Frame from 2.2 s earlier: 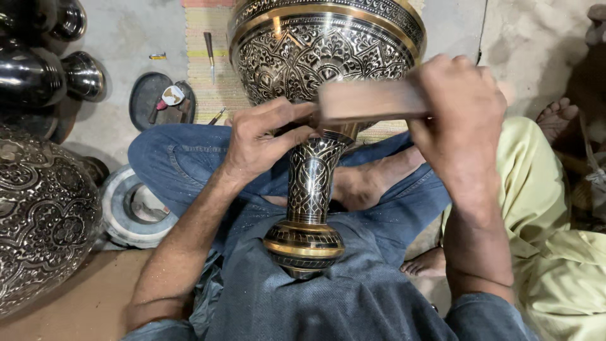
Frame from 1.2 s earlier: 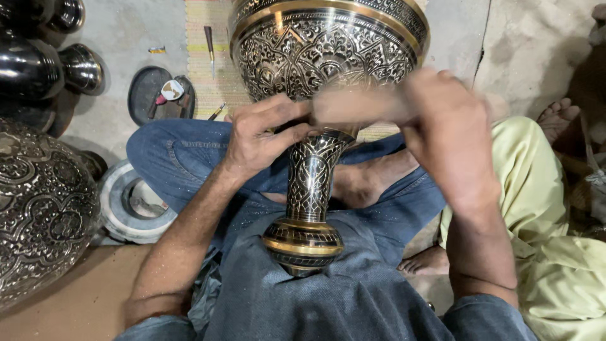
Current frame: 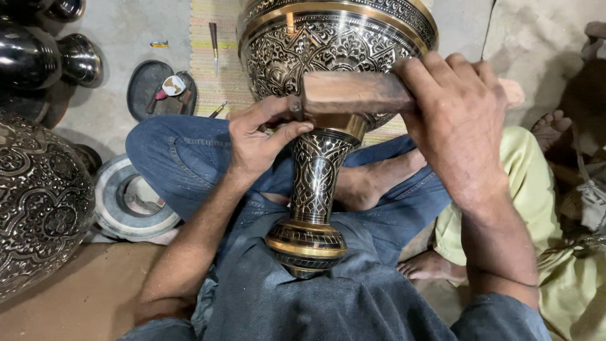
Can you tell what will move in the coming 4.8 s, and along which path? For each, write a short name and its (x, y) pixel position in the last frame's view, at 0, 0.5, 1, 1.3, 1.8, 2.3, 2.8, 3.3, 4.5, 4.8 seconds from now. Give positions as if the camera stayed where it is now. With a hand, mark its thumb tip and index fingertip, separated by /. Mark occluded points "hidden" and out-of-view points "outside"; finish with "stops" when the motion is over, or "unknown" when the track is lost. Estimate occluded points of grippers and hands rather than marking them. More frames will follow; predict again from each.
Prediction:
engraved black and brass goblet-shaped vase: (334, 68) (334, 68) (334, 68) (334, 68) (334, 68) (334, 68) (334, 68) (334, 68) (307, 81) (319, 84)
wooden striking stick: (407, 93) (409, 83) (402, 91) (386, 92) (390, 93) (391, 72) (365, 85) (357, 101) (389, 213) (389, 213)
small metal chisel: (294, 108) (299, 118) (302, 114) (305, 112) (283, 115) hidden hidden hidden (262, 161) (259, 162)
left hand: (304, 127)/(297, 101) (308, 130)/(301, 110) (304, 127)/(299, 104) (304, 127)/(303, 103) (292, 124)/(284, 102) (300, 129)/(292, 114) (301, 131)/(291, 109) (283, 127)/(275, 110) (263, 161)/(256, 141) (262, 164)/(255, 147)
right hand: (411, 101)/(404, 67) (411, 88)/(413, 63) (413, 101)/(408, 74) (393, 117)/(404, 81) (398, 99)/(398, 76) (398, 65)/(389, 50) (374, 79)/(369, 56) (378, 111)/(364, 82) (407, 71)/(394, 63) (403, 47)/(405, 59)

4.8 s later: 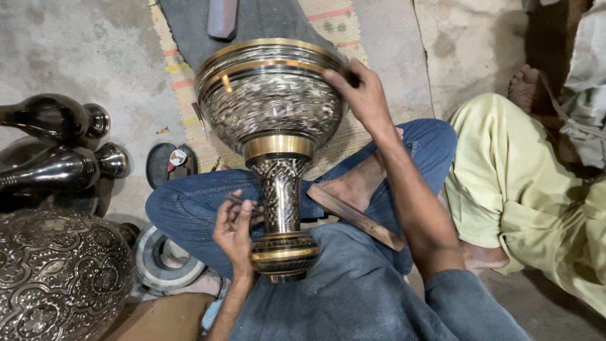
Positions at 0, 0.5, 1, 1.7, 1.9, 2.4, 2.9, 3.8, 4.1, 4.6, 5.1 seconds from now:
engraved black and brass goblet-shaped vase: (276, 126) (278, 128) (272, 133) (272, 134) (272, 133) (262, 129) (269, 129) stops
wooden striking stick: (355, 217) (355, 217) (355, 217) (355, 217) (355, 217) (355, 217) (335, 209) (345, 155) (332, 135) (334, 115) (327, 123)
small metal chisel: (244, 204) (243, 198) (241, 193) (239, 180) (227, 187) (233, 188) (254, 173) (269, 169) stops
left hand: (246, 205)/(239, 193) (288, 216)/(284, 205) (243, 196)/(238, 184) (242, 182)/(232, 172) (231, 185)/(220, 177) (244, 187)/(234, 181) (259, 180)/(248, 162) (279, 179)/(266, 160) stops
right hand: (331, 78)/(342, 84) (239, 68)/(275, 32) (348, 87)/(349, 82) (337, 88)/(342, 90) (309, 76)/(333, 61) (226, 69)/(256, 31) (329, 209)/(340, 187) (342, 177)/(344, 146) (335, 158)/(325, 122) (339, 130)/(330, 107) (339, 138)/(329, 119)

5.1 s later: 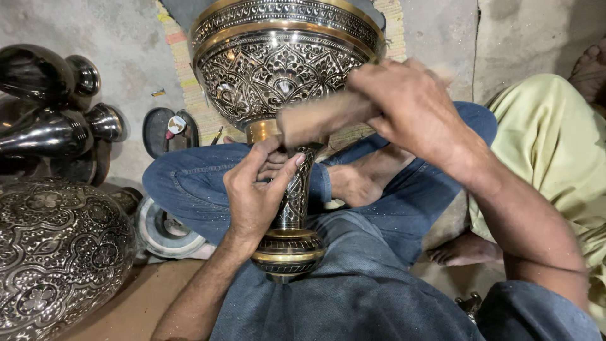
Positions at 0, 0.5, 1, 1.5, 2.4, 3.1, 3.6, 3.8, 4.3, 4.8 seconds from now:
wooden striking stick: (360, 104) (362, 97) (360, 118) (362, 116) (354, 102) (354, 108) (360, 102) (352, 119) (365, 98) (356, 109)
right hand: (370, 115)/(360, 91) (357, 124)/(359, 93) (367, 127)/(349, 91) (366, 127)/(350, 94) (363, 125)/(351, 98) (369, 127)/(358, 79) (367, 126)/(362, 82) (365, 134)/(355, 91) (361, 124)/(366, 95) (364, 141)/(356, 114)

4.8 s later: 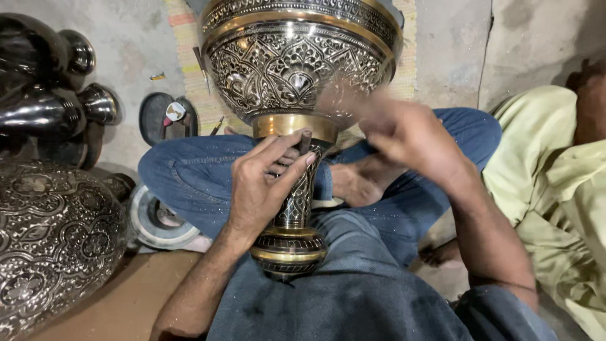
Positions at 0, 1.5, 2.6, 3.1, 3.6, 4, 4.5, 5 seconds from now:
engraved black and brass goblet-shaped vase: (297, 100) (297, 100) (297, 100) (297, 100) (297, 100) (304, 110) (306, 125) (314, 122)
wooden striking stick: (369, 112) (366, 139) (381, 110) (382, 110) (403, 78) (406, 51) (403, 45) (420, 45)
small metal chisel: (305, 143) (302, 157) (303, 150) (302, 152) (269, 175) (274, 215) (292, 220) (301, 232)
left hand: (308, 162)/(302, 134) (307, 167)/(300, 139) (306, 166)/(300, 139) (304, 169)/(299, 142) (270, 171)/(267, 145) (281, 215)/(269, 198) (300, 218)/(290, 209) (306, 224)/(297, 220)
right hand: (373, 144)/(366, 117) (363, 156)/(354, 116) (378, 129)/(374, 112) (362, 136)/(370, 123) (389, 96)/(415, 60) (378, 58)/(392, 28) (371, 71)/(392, 36) (390, 67)/(413, 39)

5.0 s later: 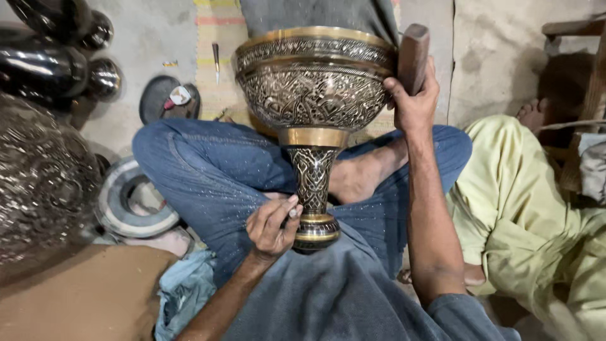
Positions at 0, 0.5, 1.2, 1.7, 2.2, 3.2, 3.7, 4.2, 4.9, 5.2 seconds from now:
engraved black and brass goblet-shaped vase: (313, 117) (314, 118) (317, 101) stops
wooden striking stick: (411, 66) (416, 69) (375, 138) (374, 125) (376, 129) (379, 117) (368, 136) (371, 134) (379, 129) (372, 140)
small metal chisel: (294, 211) (277, 180) (308, 151) (309, 152) (305, 161) (314, 151) (315, 153) (317, 153) (317, 151) (314, 157)
left hand: (299, 205)/(292, 198) (287, 182)/(281, 165) (316, 158)/(308, 140) (317, 158)/(309, 140) (316, 164)/(309, 143) (319, 162)/(316, 139) (319, 165)/(314, 141) (320, 167)/(317, 143) (321, 163)/(319, 137) (318, 166)/(313, 142)
right hand: (386, 79)/(404, 62) (389, 82)/(410, 55) (373, 156)/(369, 120) (377, 141)/(372, 108) (381, 139)/(379, 115) (365, 138)/(378, 122) (376, 147)/(373, 125) (371, 150)/(376, 123) (375, 149)/(368, 125) (382, 152)/(380, 124)

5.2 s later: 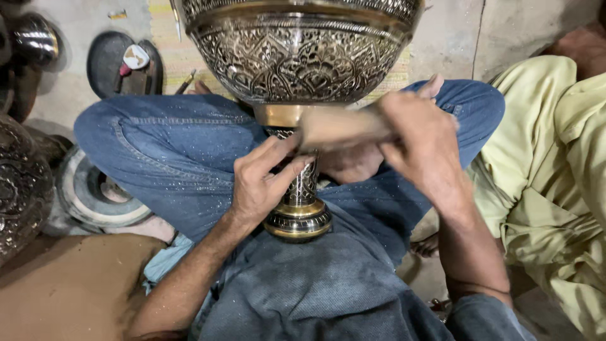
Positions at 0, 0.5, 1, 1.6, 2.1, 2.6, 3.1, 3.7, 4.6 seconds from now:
wooden striking stick: (374, 125) (373, 121) (378, 115) (377, 119) (363, 123) (369, 124) (384, 111) (372, 115) (371, 124)
small metal chisel: (301, 151) (304, 144) (306, 143) (307, 142) (308, 141) (296, 142) (307, 142) (310, 139) (304, 139)
right hand: (386, 139)/(385, 106) (380, 142)/(385, 109) (372, 147)/(375, 115) (375, 148)/(386, 119) (374, 152)/(382, 119) (379, 146)/(380, 111) (382, 121)/(388, 94) (377, 145)/(382, 110) (381, 139)/(388, 121)

